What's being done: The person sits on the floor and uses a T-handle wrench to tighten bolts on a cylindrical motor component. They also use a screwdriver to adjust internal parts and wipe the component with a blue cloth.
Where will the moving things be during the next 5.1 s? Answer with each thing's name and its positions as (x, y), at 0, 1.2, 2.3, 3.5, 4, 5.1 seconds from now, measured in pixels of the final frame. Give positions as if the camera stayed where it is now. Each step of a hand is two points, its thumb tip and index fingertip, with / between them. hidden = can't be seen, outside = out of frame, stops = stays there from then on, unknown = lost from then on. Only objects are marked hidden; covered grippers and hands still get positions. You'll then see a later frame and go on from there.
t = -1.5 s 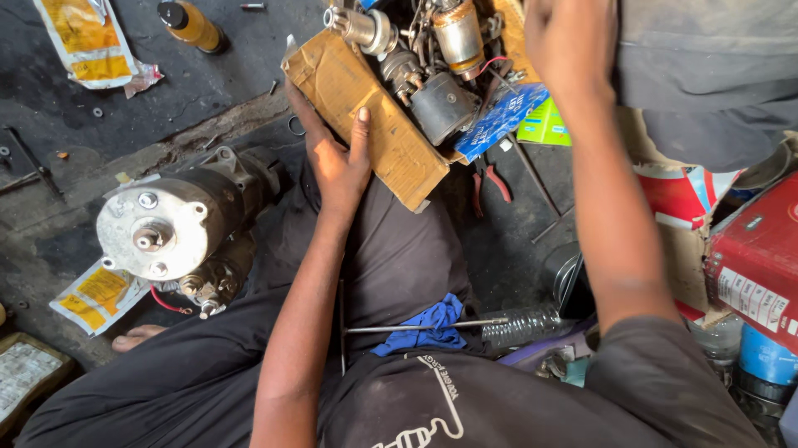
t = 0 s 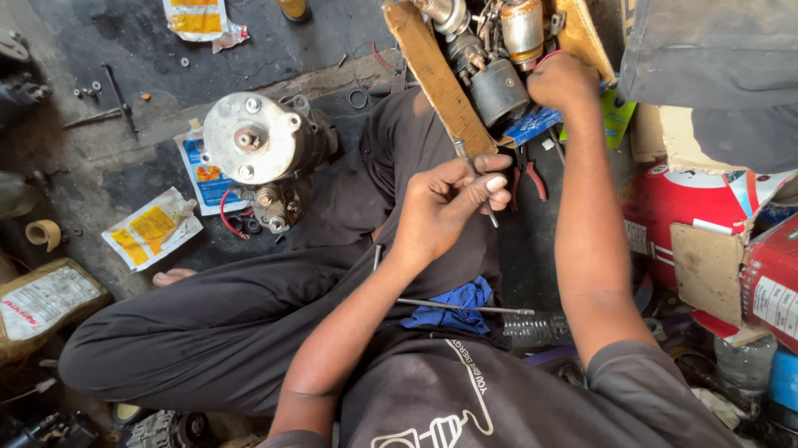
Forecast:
long thin through bolt: (476, 183) (447, 199) (421, 240) (424, 239) (447, 245) (408, 278)
blue cloth: (451, 307) (451, 307) (451, 307) (439, 262) (438, 238) (424, 236)
left hand: (491, 181)/(500, 181) (448, 194)/(466, 175) (429, 241)/(438, 232) (415, 276)/(418, 267) (439, 288)/(434, 279) (398, 300)/(402, 286)
right hand: (538, 82)/(532, 79) (586, 159)/(592, 143) (659, 102)/(673, 95) (476, 298)/(447, 283) (448, 247)/(443, 242) (431, 244)/(424, 243)

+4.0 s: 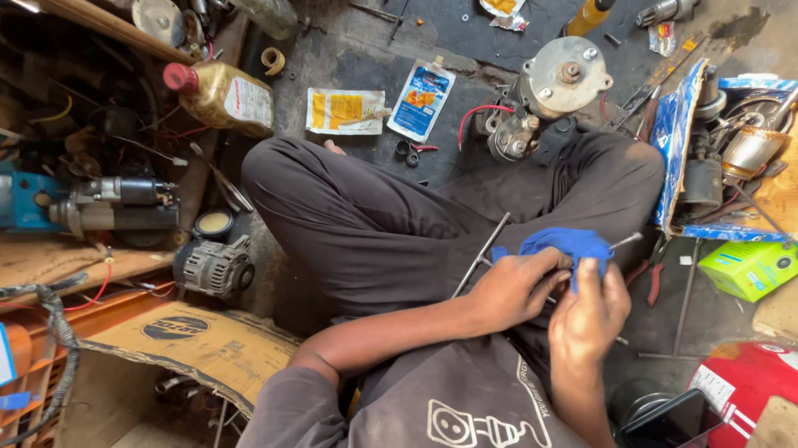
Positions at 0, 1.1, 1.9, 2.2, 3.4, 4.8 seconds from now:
long thin through bolt: (598, 253) (543, 252) (565, 233) (698, 158) (586, 118) (594, 118)
blue cloth: (567, 249) (562, 237) (524, 285) stops
starter motor with silver end cap: (551, 93) (551, 93) (551, 93) (551, 93) (555, 90) (569, 98)
left hand: (564, 277)/(564, 268) (522, 261)/(533, 254) (545, 245)/(563, 261) (535, 195)/(528, 169) (530, 130)/(481, 50) (569, 137)/(534, 103)
right hand: (594, 255)/(589, 250) (591, 241)/(579, 238) (593, 265)/(622, 231) (708, 154)/(767, 158) (595, 117)/(594, 111) (611, 121)/(607, 113)

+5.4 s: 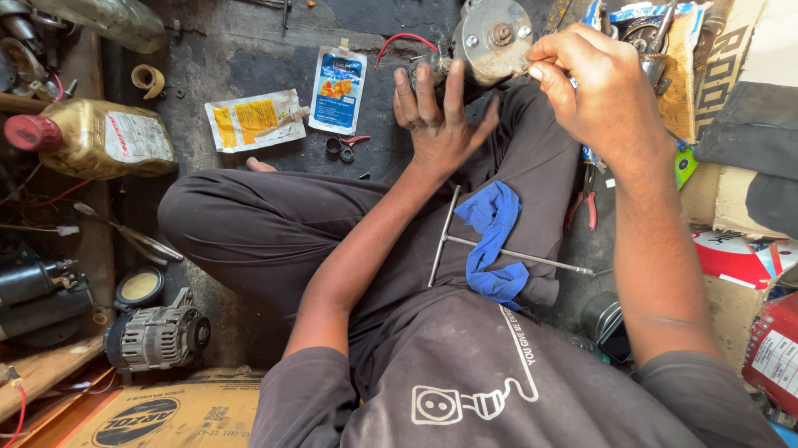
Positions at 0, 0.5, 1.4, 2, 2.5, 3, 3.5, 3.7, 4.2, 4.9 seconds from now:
T-handle socket wrench: (505, 251) (505, 251) (609, 168) (583, 135) (574, 143) (767, 115) outside outside outside outside
starter motor with silver end cap: (486, 50) (499, 47) (501, 58) (501, 51) (497, 56) (505, 52) (503, 49) (496, 43) (498, 42) (497, 60)
left hand: (496, 95)/(455, 62) (511, 96)/outside (518, 108)/outside (509, 102)/outside (504, 105)/outside (530, 97)/(547, 32) (558, 68)/(552, 33) (557, 61)/(538, 28) (554, 66)/(561, 14) (513, 78)/(559, 43)
right hand: (546, 70)/(547, 64) (563, 97)/(569, 99) (682, 106)/(635, 108) (620, 67)/(589, 80) (614, 71)/(585, 84) outside outside outside outside outside

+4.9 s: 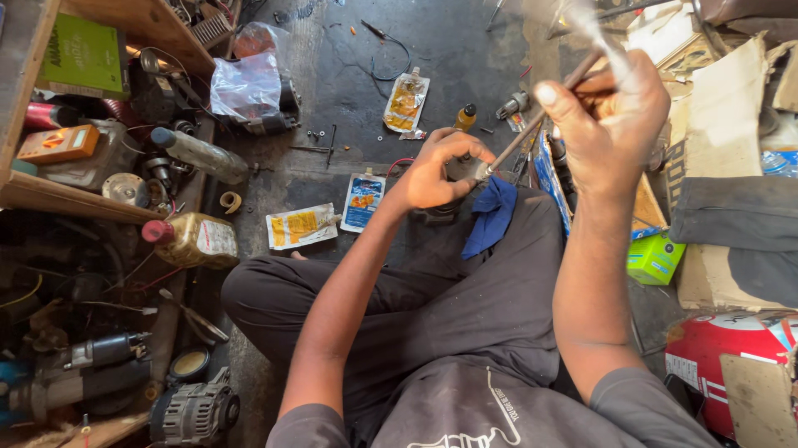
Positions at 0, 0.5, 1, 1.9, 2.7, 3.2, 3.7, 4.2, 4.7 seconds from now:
T-handle socket wrench: (549, 109) (536, 112) (539, 110) (552, 111) (540, 123) (547, 122) (539, 129) (545, 127) (538, 125)
left hand: (466, 187)/(486, 163) (462, 190)/(483, 164) (484, 190)/(482, 161) (490, 187)/(479, 165) (472, 191)/(484, 165) (483, 194)/(486, 163) stops
right hand: (550, 84)/(580, 80) (542, 95)/(551, 89) (543, 98)/(558, 88) (528, 91)/(546, 70) (536, 112)/(538, 85) (532, 103)/(565, 74) (628, 90)/(598, 42) (617, 70)/(599, 50) (590, 87)/(625, 39)

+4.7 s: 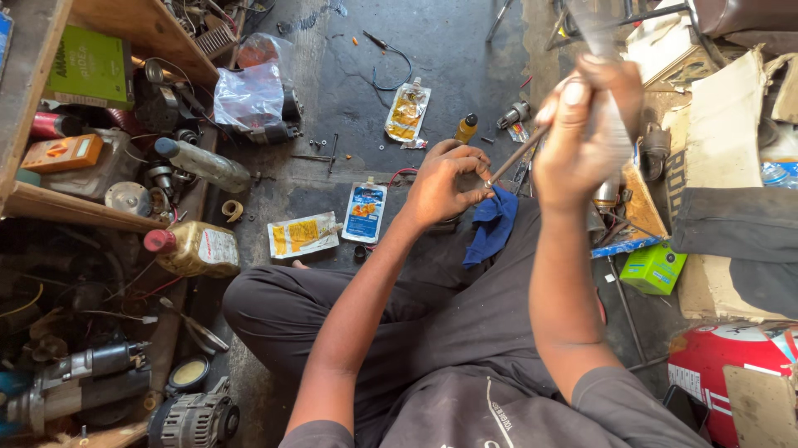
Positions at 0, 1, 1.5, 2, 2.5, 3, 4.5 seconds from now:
T-handle socket wrench: (539, 134) (562, 126) (591, 132) (583, 141) (609, 135) (596, 133) (601, 140)
left hand: (487, 199)/(484, 178) (487, 196)/(481, 177) (490, 201)/(485, 179) (485, 201)/(492, 141) (480, 201)/(494, 155) (490, 186)/(488, 145) (493, 178)/(485, 142)
right hand: (589, 97)/(623, 50) (603, 101)/(633, 54) (604, 90)/(611, 43) (631, 105)/(599, 69) (688, 91)/(624, 126) (585, 38)/(621, 68) (598, 53)/(631, 54)

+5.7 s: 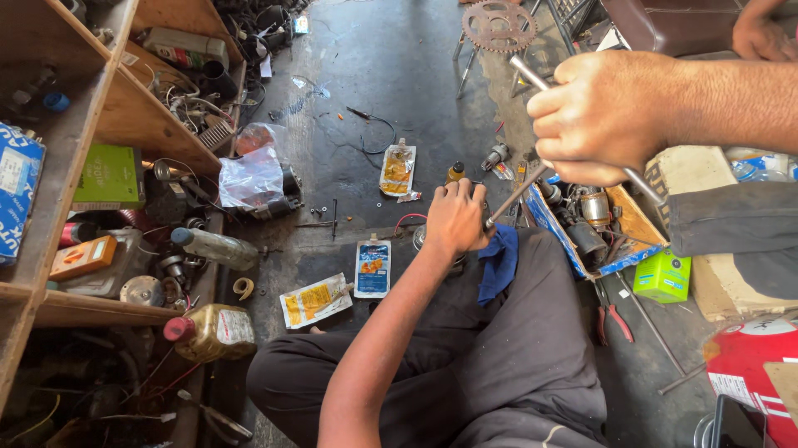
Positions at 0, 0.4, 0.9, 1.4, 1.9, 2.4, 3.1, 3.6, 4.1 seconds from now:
T-handle socket wrench: (539, 172) (540, 171) (528, 185) (526, 309) (524, 396) (535, 395) stops
starter motor with silver end cap: (455, 236) (455, 238) (456, 243) (469, 234) (467, 221) (477, 218) (484, 210) stops
dark cylindrical solenoid: (587, 240) (587, 240) (587, 240) (587, 240) (587, 240) (585, 242) (702, 305) (641, 314) (646, 310)
left hand: (490, 230)/(476, 194) (489, 233)/(475, 196) (489, 234)/(479, 199) (498, 235)/(488, 196) (483, 216)/(474, 205) (484, 217)/(475, 210) (487, 213)/(476, 209) (482, 213)/(471, 208) (480, 213)/(469, 211)
right hand: (567, 169)/(576, 148) (557, 171)/(575, 147) (547, 192)/(572, 172) unknown

